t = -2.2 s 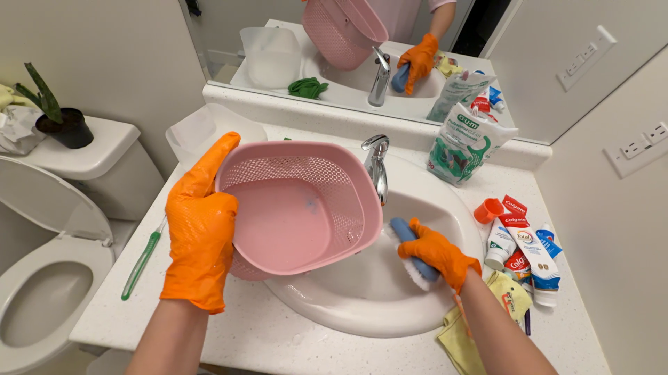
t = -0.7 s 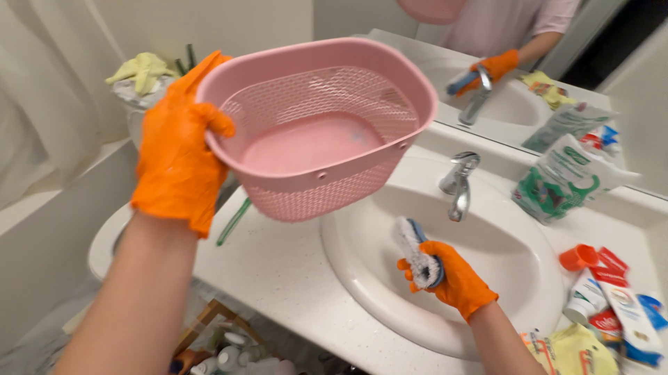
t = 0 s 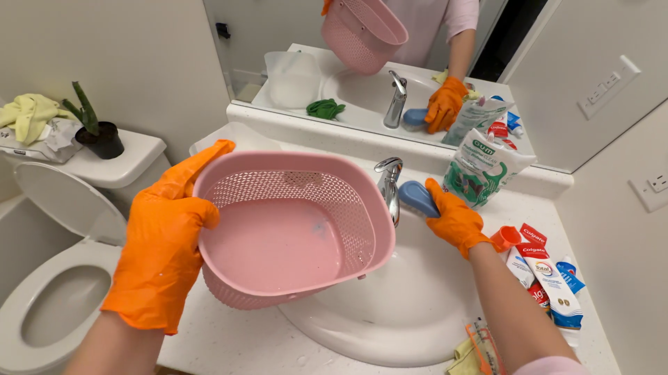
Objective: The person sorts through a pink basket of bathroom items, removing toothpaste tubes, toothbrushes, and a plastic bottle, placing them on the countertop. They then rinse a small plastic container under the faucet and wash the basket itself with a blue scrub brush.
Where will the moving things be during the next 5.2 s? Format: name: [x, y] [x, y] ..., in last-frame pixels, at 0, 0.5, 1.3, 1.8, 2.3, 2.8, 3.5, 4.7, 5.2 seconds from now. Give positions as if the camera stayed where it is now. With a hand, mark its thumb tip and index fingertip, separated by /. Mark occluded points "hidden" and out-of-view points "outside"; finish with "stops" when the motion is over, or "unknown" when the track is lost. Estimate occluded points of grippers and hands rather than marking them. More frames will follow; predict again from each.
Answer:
pink plastic basket: [292, 229] [318, 227] [367, 237] [372, 246] [387, 249] [398, 254] [378, 246] [418, 253] [391, 249]
left hand: [214, 219]/[225, 150] [286, 177]/[303, 142] [330, 205]/[347, 171] [331, 219]/[355, 182] [330, 232]/[346, 196] [340, 237]/[335, 233] [331, 211]/[337, 190] [362, 251]/[368, 241] [338, 229]/[352, 194]
right hand: [430, 221]/[431, 181] [396, 175]/[399, 144] [378, 156]/[376, 148] [435, 257]/[443, 259] [448, 257]/[447, 258] [461, 254]/[462, 261] [435, 266]/[435, 274] [466, 234]/[473, 242] [450, 267]/[455, 269]

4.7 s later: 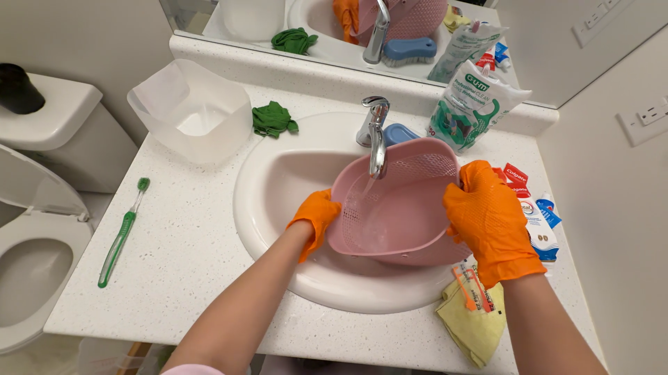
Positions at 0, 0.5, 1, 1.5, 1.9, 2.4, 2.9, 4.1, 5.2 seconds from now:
pink plastic basket: [398, 204] [370, 202] [355, 199] [359, 202] [390, 211] [388, 209] [355, 195] [365, 200] [360, 199]
blue scrub brush: [407, 139] [407, 139] [407, 139] [407, 139] [407, 139] [407, 139] [407, 139] [412, 136] [418, 192]
left hand: [339, 206]/[346, 194] [311, 187]/[324, 146] [303, 192]/[319, 137] [298, 200]/[308, 150] [326, 214]/[335, 184] [320, 191]/[324, 163] [297, 182]/[304, 136] [376, 92]/[373, 85] [307, 177]/[310, 146]
right hand: [452, 186]/[458, 193] [431, 218]/[435, 219] [406, 223]/[408, 223] [417, 217]/[422, 218] [444, 193]/[450, 191] [455, 201]/[462, 201] [409, 218]/[414, 222] [401, 157]/[423, 135] [407, 176]/[413, 182]

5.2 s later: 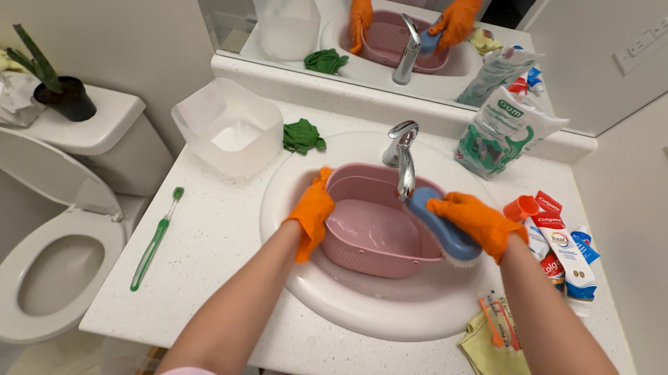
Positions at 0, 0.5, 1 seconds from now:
pink plastic basket: [380, 223] [395, 227] [395, 228]
blue scrub brush: [444, 226] [374, 224] [350, 213]
left hand: [328, 199]/[332, 168] [328, 231]/[335, 172] [327, 234]/[340, 174]
right hand: [431, 205]/[436, 209] [372, 215]/[381, 200] [354, 235]/[358, 194]

